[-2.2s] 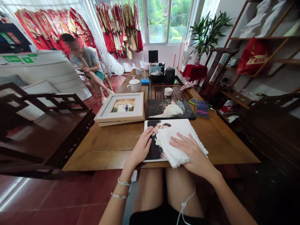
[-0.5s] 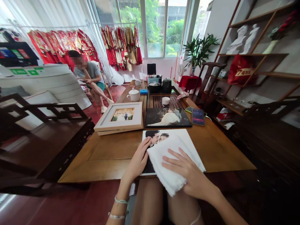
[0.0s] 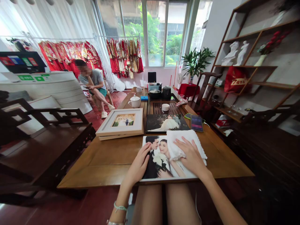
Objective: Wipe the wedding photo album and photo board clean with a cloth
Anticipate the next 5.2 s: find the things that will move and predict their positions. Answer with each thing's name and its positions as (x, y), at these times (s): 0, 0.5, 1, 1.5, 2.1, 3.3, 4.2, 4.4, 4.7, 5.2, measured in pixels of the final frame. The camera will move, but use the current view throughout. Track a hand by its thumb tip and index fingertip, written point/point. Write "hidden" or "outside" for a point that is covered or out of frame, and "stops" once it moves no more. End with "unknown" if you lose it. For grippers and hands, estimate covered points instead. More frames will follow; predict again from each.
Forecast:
white cleaning cloth: (186, 146) (180, 157) (175, 147) (188, 150) (178, 175) (174, 153) (172, 155) (170, 161) (170, 180) (166, 140)
right hand: (184, 156)/(173, 143) (188, 175)/(169, 158) (176, 162)/(164, 148) (194, 166)/(178, 151) (195, 197)/(168, 179) (177, 168)/(165, 153) (166, 172)/(160, 152) (162, 177)/(156, 156) (170, 204)/(154, 180) (173, 148)/(158, 143)

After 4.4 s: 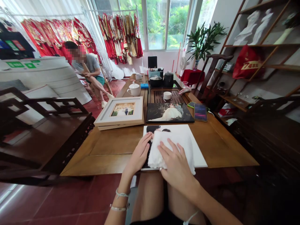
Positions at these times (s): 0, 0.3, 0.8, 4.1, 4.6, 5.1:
white cleaning cloth: (172, 151) (172, 170) (168, 130) (177, 147) (177, 147) (175, 149)
right hand: (164, 166)/(157, 146) (171, 193)/(155, 170) (175, 138)/(159, 133) unknown

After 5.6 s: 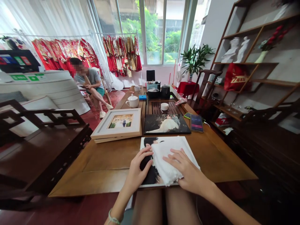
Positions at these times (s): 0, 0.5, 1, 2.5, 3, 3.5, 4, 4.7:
white cleaning cloth: (172, 159) (181, 146) (186, 161) (185, 160) (177, 147) (178, 173) (174, 143) (172, 154)
right hand: (183, 179)/(163, 160) (183, 158)/(174, 148) (196, 181)/(175, 159) (193, 182)/(172, 158) (179, 162)/(167, 145) (185, 199)/(164, 168) (172, 157)/(162, 141) (169, 172)/(159, 151)

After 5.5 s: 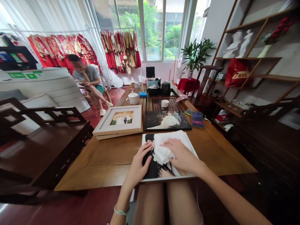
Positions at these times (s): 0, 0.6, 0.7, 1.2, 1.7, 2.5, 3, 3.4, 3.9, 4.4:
white cleaning cloth: (172, 148) (162, 134) (165, 135) (176, 166) (182, 140) (184, 139) (180, 176) (185, 144) (176, 173) (171, 151)
right hand: (172, 160)/(159, 148) (165, 141)/(152, 136) (169, 143)/(157, 136) (181, 188)/(160, 162) (179, 153)/(169, 138) (189, 154)/(173, 139) (195, 205)/(165, 174) (185, 157)/(173, 141) (184, 199)/(161, 169) (168, 168)/(157, 148)

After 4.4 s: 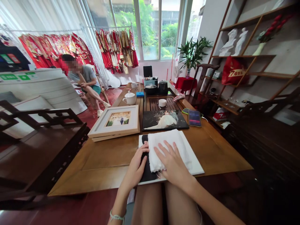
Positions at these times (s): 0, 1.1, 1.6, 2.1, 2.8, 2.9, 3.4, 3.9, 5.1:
white cleaning cloth: (168, 151) (171, 164) (160, 138) (169, 140) (165, 134) (171, 139) (169, 162) (168, 168) (174, 165)
left hand: (147, 155)/(151, 152) (147, 156)/(150, 152) (147, 156)/(151, 151) (147, 156)/(152, 152) (147, 156)/(152, 151) (147, 155)/(150, 148) (147, 154)/(151, 146) (146, 153)/(151, 145) (147, 155)/(153, 151)
right hand: (166, 168)/(154, 148) (176, 185)/(157, 163) (168, 149)/(152, 141) (180, 150)/(166, 145) (169, 142)/(163, 140) (172, 148)/(164, 142) (169, 179)/(157, 161) (158, 184)/(152, 162) (187, 182)/(164, 164)

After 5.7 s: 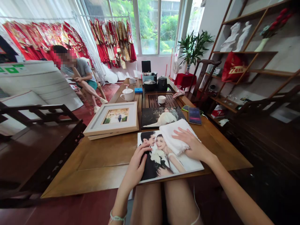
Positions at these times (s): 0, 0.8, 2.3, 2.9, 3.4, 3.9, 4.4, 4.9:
white cleaning cloth: (178, 136) (171, 135) (176, 167) (170, 172) (166, 138) (153, 135) (172, 160) (172, 143)
left hand: (147, 154)/(153, 151) (147, 154)/(153, 151) (146, 154)/(150, 148) (147, 154)/(149, 155) (147, 154)/(149, 156) (147, 154)/(149, 155) (147, 154)/(148, 157) (146, 154)/(148, 154)
right hand: (187, 150)/(172, 138) (179, 147)/(166, 138) (187, 190)/(161, 168) (168, 192)/(152, 166) (171, 148)/(158, 140) (159, 144)/(150, 141) (171, 179)/(157, 160) (167, 154)/(161, 144)

